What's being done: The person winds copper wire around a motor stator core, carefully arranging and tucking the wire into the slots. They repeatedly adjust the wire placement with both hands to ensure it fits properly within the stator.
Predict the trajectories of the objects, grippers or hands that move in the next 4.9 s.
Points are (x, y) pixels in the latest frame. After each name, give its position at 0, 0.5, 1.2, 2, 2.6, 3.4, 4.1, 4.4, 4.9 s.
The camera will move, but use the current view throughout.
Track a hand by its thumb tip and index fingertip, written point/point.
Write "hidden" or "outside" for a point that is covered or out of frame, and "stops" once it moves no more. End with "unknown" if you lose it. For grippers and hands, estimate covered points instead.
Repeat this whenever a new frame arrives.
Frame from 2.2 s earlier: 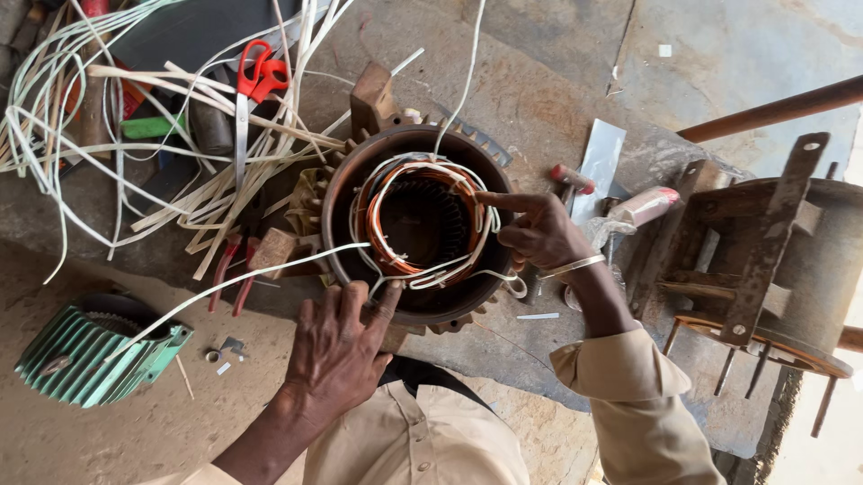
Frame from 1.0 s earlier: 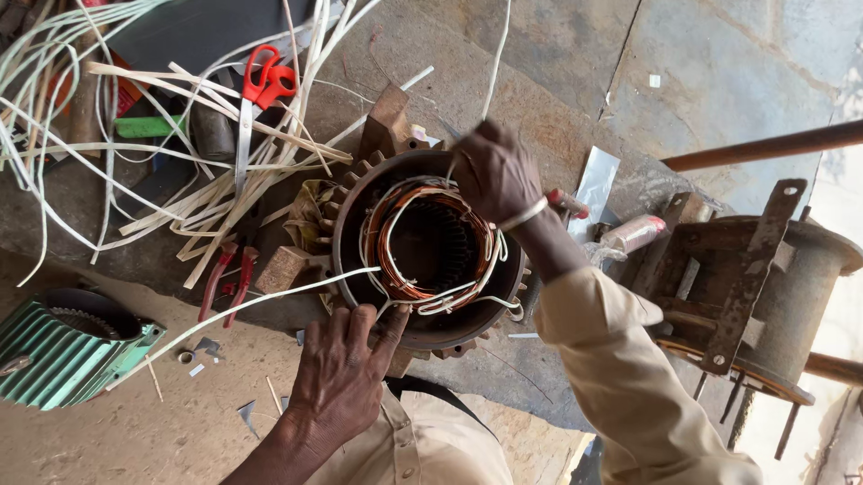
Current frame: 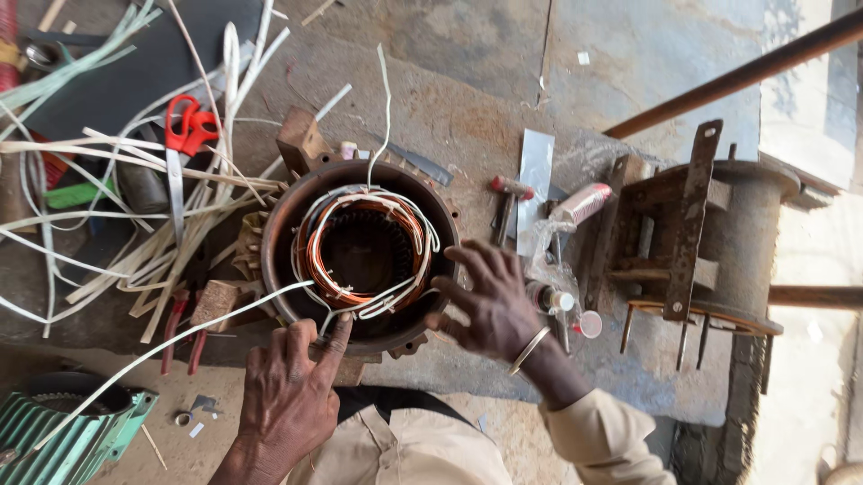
left hand: (320, 390)/(344, 310) (324, 387)/(351, 314) (318, 388)/(345, 312) (322, 384)/(345, 315) (328, 385)/(349, 314) (334, 390)/(356, 320) (322, 384)/(353, 316) (334, 387)/(351, 324) (367, 193)/(349, 210)
right hand: (428, 316)/(437, 282) (424, 325)/(435, 291) (409, 322)/(425, 292) (407, 318)/(419, 285) (425, 317)/(431, 285) (409, 248)/(412, 192) (416, 252)/(412, 212) (414, 243)/(418, 210) (420, 237)/(424, 210)

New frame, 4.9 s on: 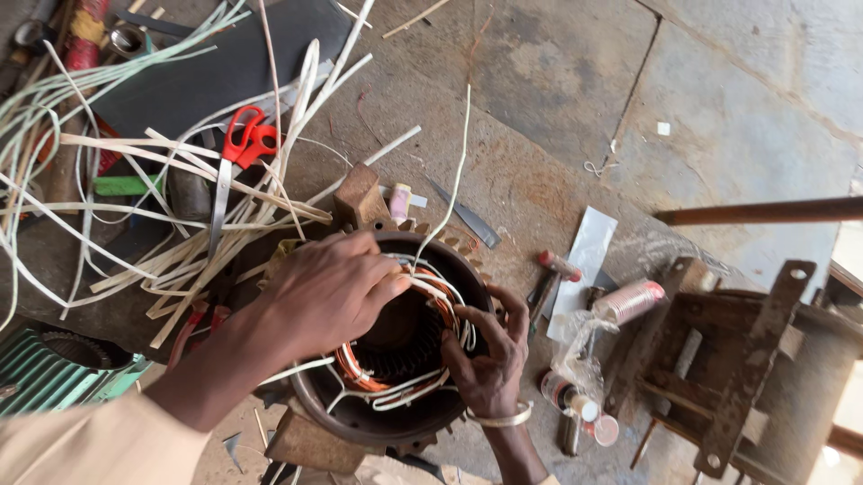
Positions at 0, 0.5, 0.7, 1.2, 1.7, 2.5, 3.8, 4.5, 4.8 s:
left hand: (404, 284)/(379, 287) (460, 265)/(391, 288) (475, 264)/(416, 268) (389, 280)/(330, 327) (357, 306)/(335, 274) (306, 386)/(333, 361) (359, 276)/(403, 245) (340, 289)/(339, 249) (303, 292)/(327, 241)
right hand: (447, 336)/(460, 308) (447, 340)/(458, 311) (444, 344)/(453, 316) (442, 343)/(453, 318) (432, 347)/(445, 318) (435, 347)/(450, 319) (444, 330)/(452, 304) (452, 338)/(468, 311) (383, 357)/(367, 316)

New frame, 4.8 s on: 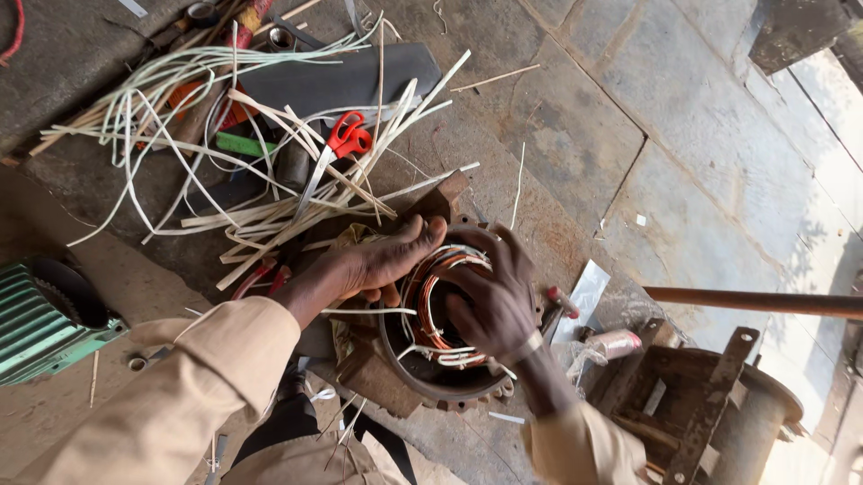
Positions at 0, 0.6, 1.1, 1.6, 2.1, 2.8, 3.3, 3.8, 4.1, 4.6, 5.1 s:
left hand: (439, 223)/(413, 217) (437, 212)/(404, 204) (440, 223)/(404, 206) (433, 231)/(420, 211) (430, 214)/(399, 201) (434, 230)/(408, 202) (443, 232)/(411, 203) (429, 239)/(407, 210) (430, 239)/(405, 207) (436, 240)/(405, 212) (444, 266)/(423, 212)
right hand: (455, 305)/(446, 272) (432, 370)/(415, 337) (412, 373)/(414, 333) (419, 343)/(412, 306) (421, 279)/(414, 264) (409, 401)/(425, 345) (389, 401)/(425, 338) (463, 392)/(499, 346) (469, 385)/(475, 359) (441, 348)/(428, 312) (439, 404)/(424, 359)

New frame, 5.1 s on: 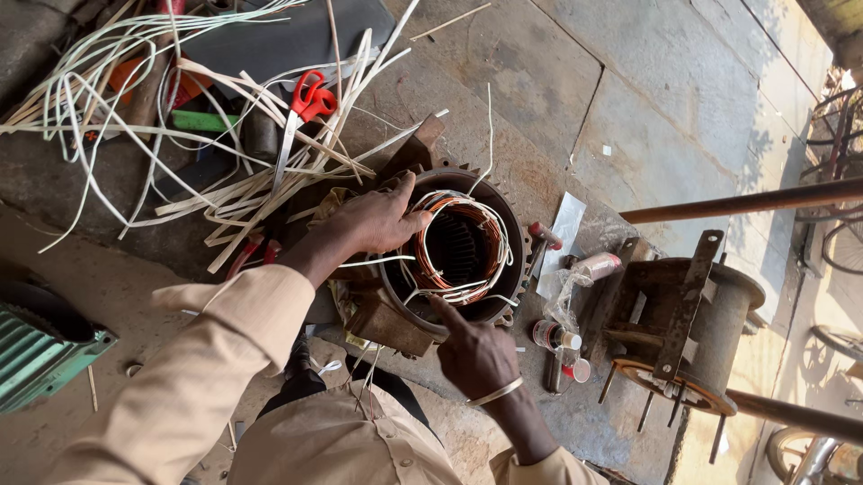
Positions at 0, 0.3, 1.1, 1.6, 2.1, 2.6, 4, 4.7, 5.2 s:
white sleeved lead wire: (491, 140) (491, 140) (491, 140) (491, 140) (491, 140) (491, 140) (491, 140) (488, 143) (454, 150)
left hand: (441, 211)/(410, 163) (410, 321)/(415, 303) (399, 331)/(412, 293) (410, 337)/(414, 295) (411, 343)/(413, 294) (415, 341)/(414, 295) (430, 334)/(424, 291) stops
right hand: (456, 335)/(436, 299) (441, 357)/(434, 297) (431, 360)/(428, 300) (466, 354)/(467, 310) (469, 327)/(492, 275) (519, 271)/(507, 242) (487, 210)/(466, 196) (484, 198)/(473, 185) (451, 172)/(442, 184)

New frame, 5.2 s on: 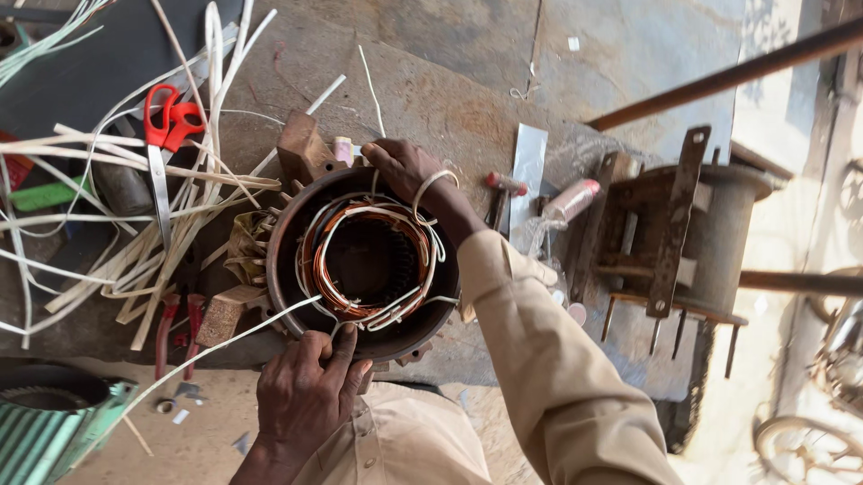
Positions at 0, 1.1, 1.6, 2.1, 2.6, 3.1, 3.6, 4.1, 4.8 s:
left hand: (368, 366)/(353, 321) (358, 376)/(346, 329) (360, 376)/(346, 334) (362, 367)/(354, 326) (357, 325)/(356, 289) (384, 188)/(350, 216) (399, 172)/(342, 207) (383, 179)/(335, 215) (359, 198)/(307, 193)
right hand: (371, 148)/(371, 160) (444, 315)/(438, 286) (434, 254)/(424, 240) (423, 257)/(430, 219) (427, 250)/(441, 236) (422, 246)/(429, 220) (417, 250)/(425, 227) stops

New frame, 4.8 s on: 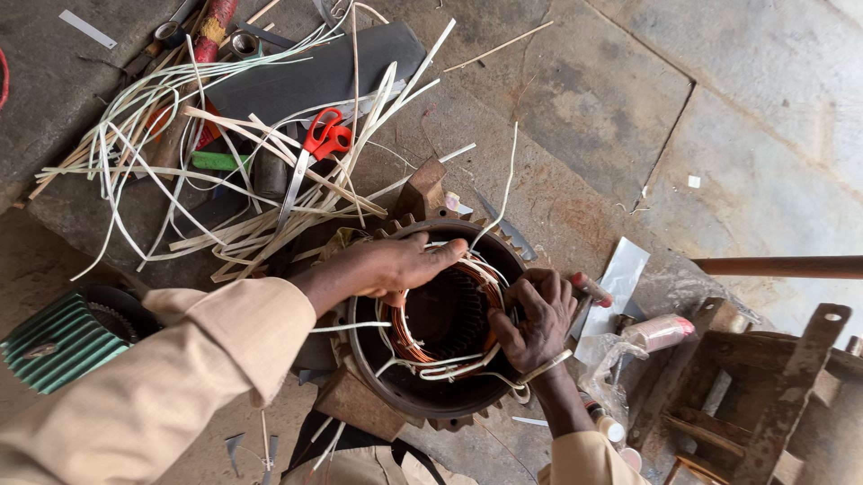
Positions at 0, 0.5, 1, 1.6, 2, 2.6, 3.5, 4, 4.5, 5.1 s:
left hand: (461, 247)/(415, 232) (369, 361)/(414, 325) (389, 373)/(418, 312) (371, 363)/(394, 313) (431, 284)/(446, 274) (507, 249)/(488, 240) (439, 237)/(400, 263) (459, 257)/(423, 245) (446, 243)/(441, 228) (432, 243)/(435, 236)
right hand: (492, 320)/(510, 302) (491, 320)/(512, 298) (493, 322)/(510, 288) (493, 321)/(507, 291) (493, 316)/(508, 285) (494, 315)/(509, 284) (498, 311)/(509, 284) (498, 319)/(511, 291) (503, 323)/(515, 294) (511, 313)/(525, 292)

